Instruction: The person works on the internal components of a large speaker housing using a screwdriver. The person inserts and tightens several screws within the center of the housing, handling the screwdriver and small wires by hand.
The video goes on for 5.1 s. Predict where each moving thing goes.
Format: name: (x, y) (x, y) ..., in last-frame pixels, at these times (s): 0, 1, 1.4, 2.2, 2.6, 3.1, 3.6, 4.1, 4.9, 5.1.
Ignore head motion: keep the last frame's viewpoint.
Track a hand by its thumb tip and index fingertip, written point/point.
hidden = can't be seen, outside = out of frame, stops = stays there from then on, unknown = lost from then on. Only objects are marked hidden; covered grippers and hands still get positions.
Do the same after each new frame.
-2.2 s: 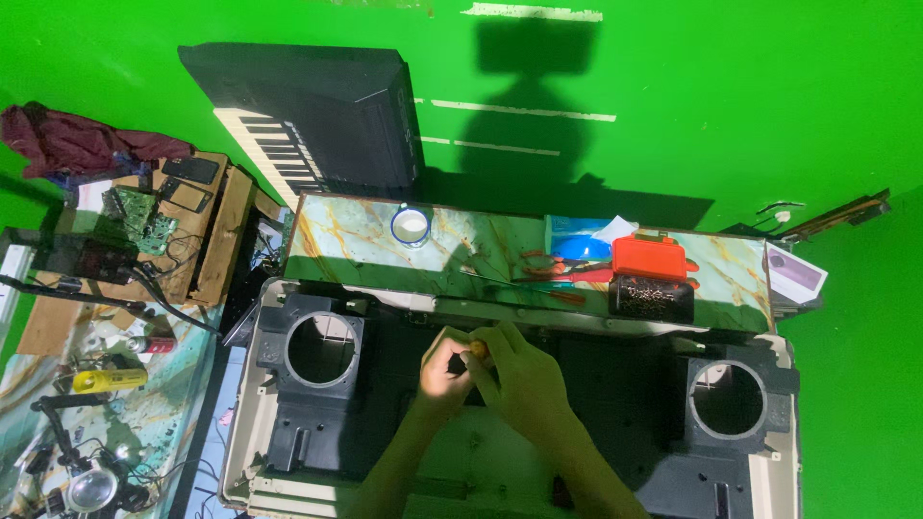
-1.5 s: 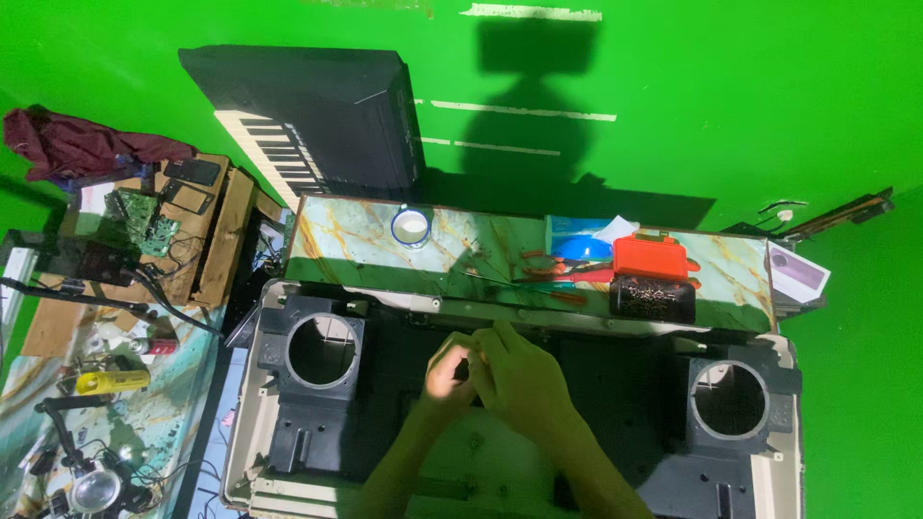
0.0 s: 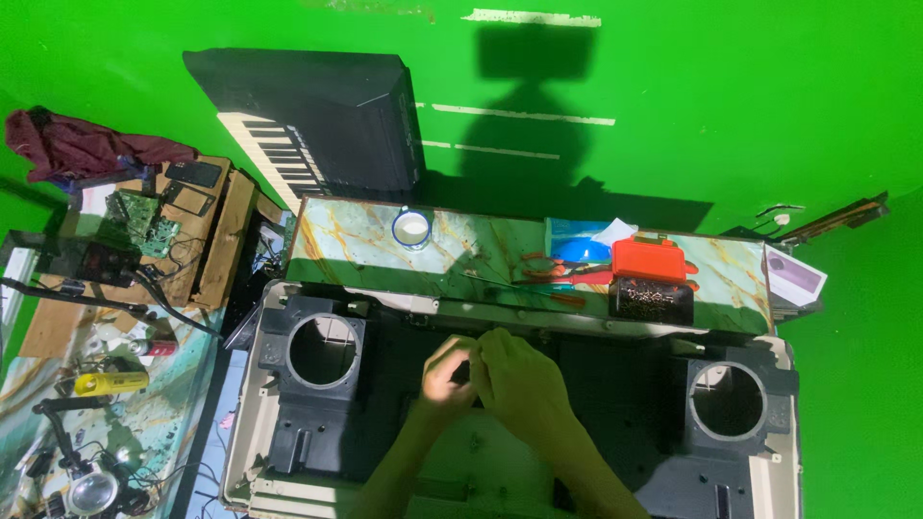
right hand: (475, 358)/(484, 353) (471, 358)/(484, 357) (475, 364)/(483, 352) (480, 360)/(488, 346) (473, 359)/(487, 353) (476, 373)/(483, 357) (468, 363)/(480, 357) (474, 372)/(482, 356) stops

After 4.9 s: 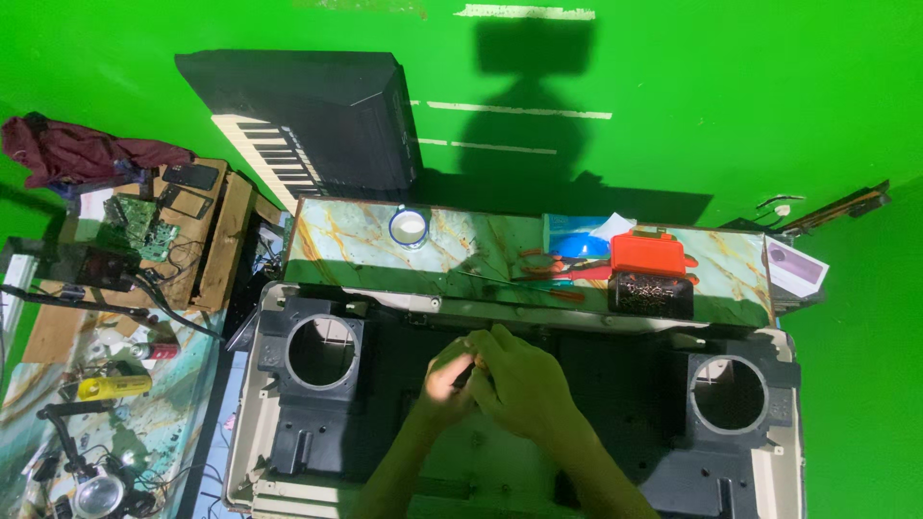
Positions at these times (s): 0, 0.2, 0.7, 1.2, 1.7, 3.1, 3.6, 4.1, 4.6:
orange-handled screwdriver: (479, 360) (478, 360) (481, 358) (476, 356) (481, 354) (477, 355) (485, 346) stops
left hand: (480, 372)/(482, 353) (476, 368)/(477, 355) (480, 374)/(481, 352) (478, 372)/(477, 358) (478, 367)/(474, 358) (472, 362)/(468, 352) (477, 364)/(480, 350) (470, 354)/(470, 338) (476, 361)/(476, 346)
right hand: (475, 373)/(475, 346) (468, 372)/(476, 345) (477, 367)/(482, 350) (469, 364)/(479, 354) (471, 362)/(485, 350) (466, 366)/(479, 349) (477, 356)/(485, 340) stops

